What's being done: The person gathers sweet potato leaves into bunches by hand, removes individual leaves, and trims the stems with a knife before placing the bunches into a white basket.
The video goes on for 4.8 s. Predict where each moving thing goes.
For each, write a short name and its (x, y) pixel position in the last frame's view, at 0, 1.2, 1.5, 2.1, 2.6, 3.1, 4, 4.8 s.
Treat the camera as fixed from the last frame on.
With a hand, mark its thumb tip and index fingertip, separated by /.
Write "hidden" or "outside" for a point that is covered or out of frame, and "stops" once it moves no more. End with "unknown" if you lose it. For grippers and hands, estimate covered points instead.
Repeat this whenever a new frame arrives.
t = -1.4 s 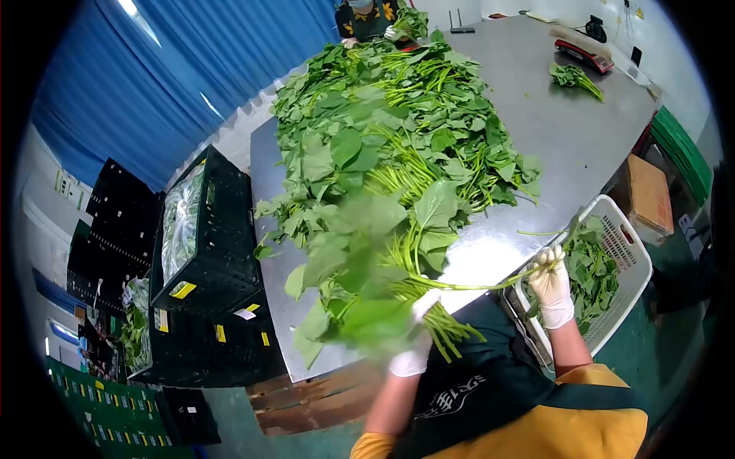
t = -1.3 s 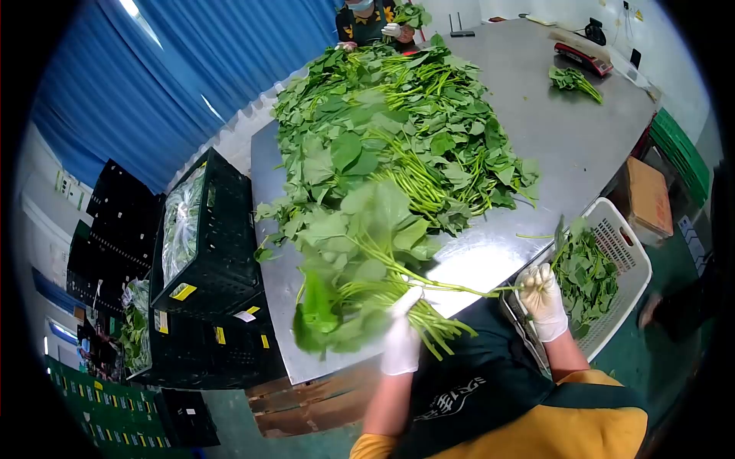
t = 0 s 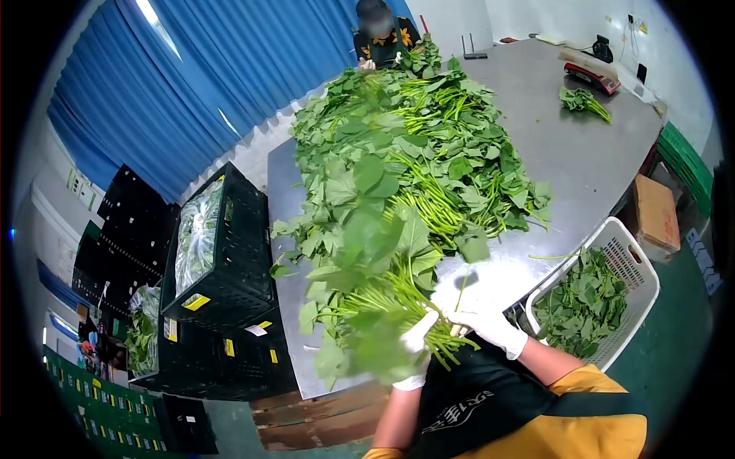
large bunch of sweet potato leaves: (379, 304) (339, 318) (351, 315) (365, 317) (355, 320) (360, 312) (347, 330) (328, 340)
leafy sweet potato stem: hidden (416, 136) (415, 226) (397, 272) hidden hidden hidden hidden
few leafy sweet potato stems: hidden hidden hidden hidden hidden hidden (406, 183) (381, 240)
left hand: (437, 315)/(425, 299) (374, 322)/(373, 312) (392, 316)/(384, 304) (411, 317)/(406, 308) (400, 324)/(391, 313) (402, 338)/(393, 321) (380, 332)/(384, 327) (362, 332)/(365, 325)
right hand: (450, 316)/(447, 322) (463, 180)/(458, 186) (433, 297)/(428, 298) (428, 322)/(424, 321) (507, 272)/(499, 269) (460, 265)/(452, 258) (451, 215)/(441, 217) (435, 298)/(426, 295)

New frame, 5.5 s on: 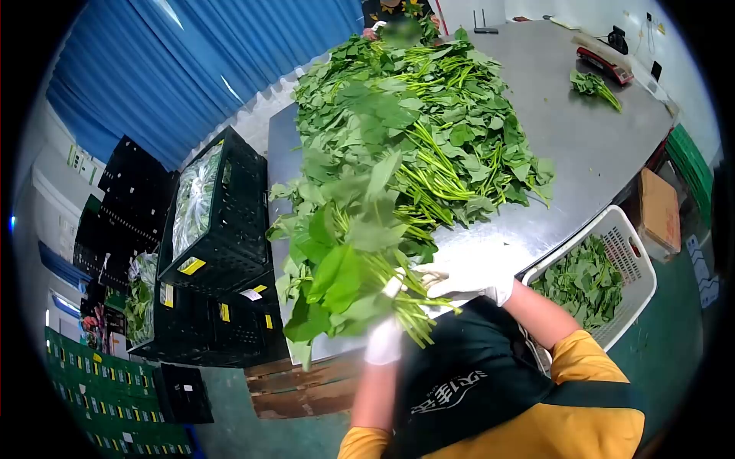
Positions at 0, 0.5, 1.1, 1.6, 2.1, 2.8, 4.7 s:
large bunch of sweet potato leaves: (354, 273) (344, 286) (310, 283) (310, 287) (289, 308) (317, 292) (313, 279)
few leafy sweet potato stems: hidden hidden hidden (390, 219) (381, 173) hidden hidden
left hand: (399, 276)/(400, 266) (390, 283)/(389, 272) (341, 286)/(340, 274) (342, 297)/(337, 283) (326, 299)/(333, 294) (354, 295)/(357, 287) (353, 295)/(352, 283)
right hand: (426, 300)/(410, 283) (408, 290)/(403, 283) (594, 229)/(575, 209) (428, 244)/(429, 227) (448, 202)/(443, 204) (415, 305)/(401, 293) (551, 226)/(540, 227)

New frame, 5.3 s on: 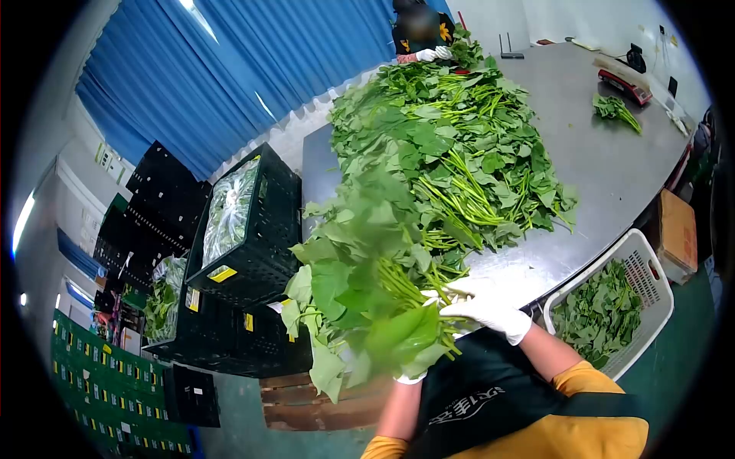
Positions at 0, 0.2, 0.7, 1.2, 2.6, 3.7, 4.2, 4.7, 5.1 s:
large bunch of sweet potato leaves: (373, 298) (367, 297) (383, 285) (401, 279) (418, 273) (428, 270) (396, 283) (363, 294) (322, 276)
left hand: (436, 306)/(431, 295) (421, 303)/(417, 293) (432, 298)/(421, 282) (444, 307)/(447, 289) (459, 314)/(460, 303) unknown
right hand: (447, 307)/(444, 290) (455, 287)/(450, 279) (450, 293)/(442, 288) (454, 302)/(452, 294) (447, 289)/(447, 277) (476, 315)/(480, 305) (573, 287)/(573, 272) (408, 359)/(408, 341) (377, 339)/(372, 332)

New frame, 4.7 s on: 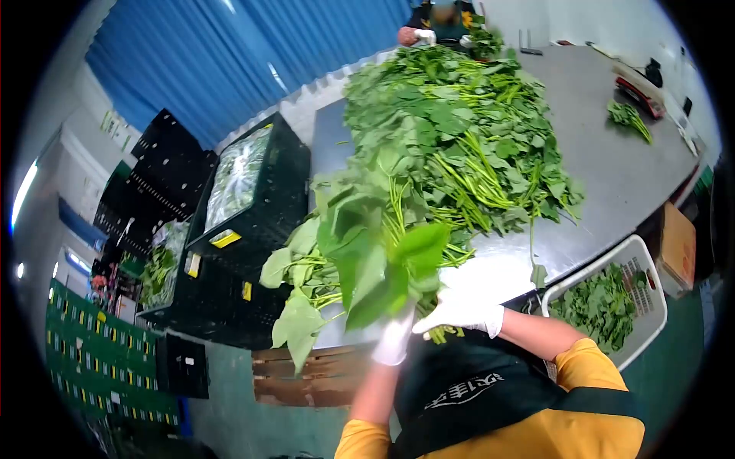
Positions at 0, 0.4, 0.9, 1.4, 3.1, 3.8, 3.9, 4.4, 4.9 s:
large bunch of sweet potato leaves: (373, 262) (335, 239) (298, 376) (395, 362) (513, 311) (469, 223) (503, 179) (599, 133) (599, 133)
wooden-handled knife: hidden hidden (346, 304) (427, 285) (553, 269) (526, 257) (521, 255) (503, 248) (503, 248)
left hand: (417, 279)/(418, 274) (379, 324)/(376, 302) (342, 365)/(334, 360) (397, 321)/(393, 315) (520, 267)/(505, 245) (555, 233)/(577, 205) (581, 253)/(603, 231) (615, 337)/(633, 304) (614, 442)/(614, 440)
right hand: (414, 331)/(414, 314) (384, 308)/(379, 301) (351, 316)/(347, 308) (424, 276)/(418, 271) (553, 274)/(553, 270) (525, 271)/(520, 239) (569, 222)/(566, 196) (608, 179)/(619, 168) (543, 279)/(541, 271)

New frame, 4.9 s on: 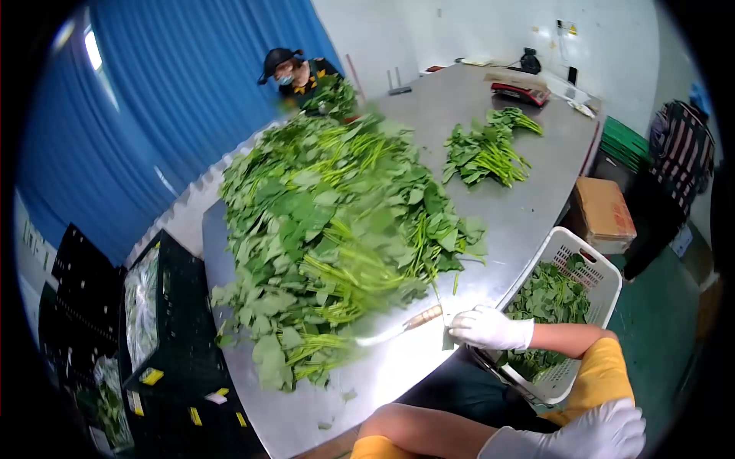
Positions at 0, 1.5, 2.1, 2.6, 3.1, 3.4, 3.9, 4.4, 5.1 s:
wooden-handled knife: (407, 325) (360, 388) (298, 410) (291, 416) (300, 422) stops
handful of sweet potato stems: hidden (340, 261) (333, 236) (355, 252) hidden hidden hidden hidden hidden
leafy sweet potato sprig: hidden hidden hidden hidden (335, 308) (341, 313) (360, 307) hidden hidden
left hand: (608, 448)/(607, 446) (387, 397)/(393, 392) (315, 418)/(300, 418) (304, 426)/(284, 424) (361, 385)/(357, 377) (377, 365)/(370, 356) (390, 360)/(384, 351) (503, 383)/(500, 365) (425, 363)/(423, 354)
right hand: (461, 339)/(456, 334) (392, 397)/(382, 388) (401, 251)/(396, 242) (424, 267)/(422, 257) (391, 362)/(385, 358) (400, 372)/(399, 364) (465, 341)/(456, 340) (517, 266)/(511, 257) (430, 320)/(424, 319)

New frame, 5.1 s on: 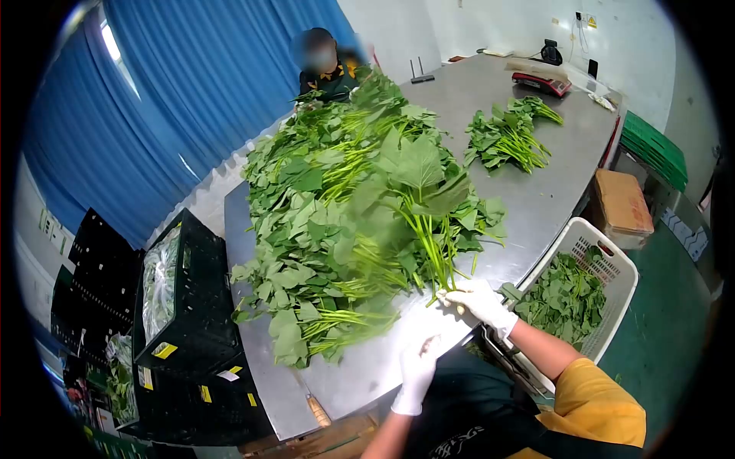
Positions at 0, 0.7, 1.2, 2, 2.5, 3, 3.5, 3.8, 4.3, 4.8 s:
small bunch of sweet potato leaves: (419, 218) (385, 263) (400, 271) (368, 296) (344, 312) (402, 272) (404, 275) (386, 282) (331, 317) (366, 309)
single leaf with stalk: hidden hidden hidden hidden hidden hidden (505, 321) (529, 259) hidden hidden
left hand: (440, 341)/(439, 332) (434, 304)/(436, 294) (431, 318)/(436, 302) (407, 325)/(414, 313) (389, 329)/(395, 324) (437, 328)/(441, 323) (443, 329)/(457, 323) (420, 330)/(432, 325) (387, 342)/(391, 332) (400, 337)/(409, 330)
right hand: (448, 296)/(442, 295) (523, 281)/(514, 277) (445, 345)/(435, 352) (433, 300)/(428, 297) (535, 267)/(518, 252) (437, 315)/(431, 312) (456, 338)/(448, 329) (501, 296)/(492, 286) (438, 287)/(442, 286) (438, 318)/(438, 301)

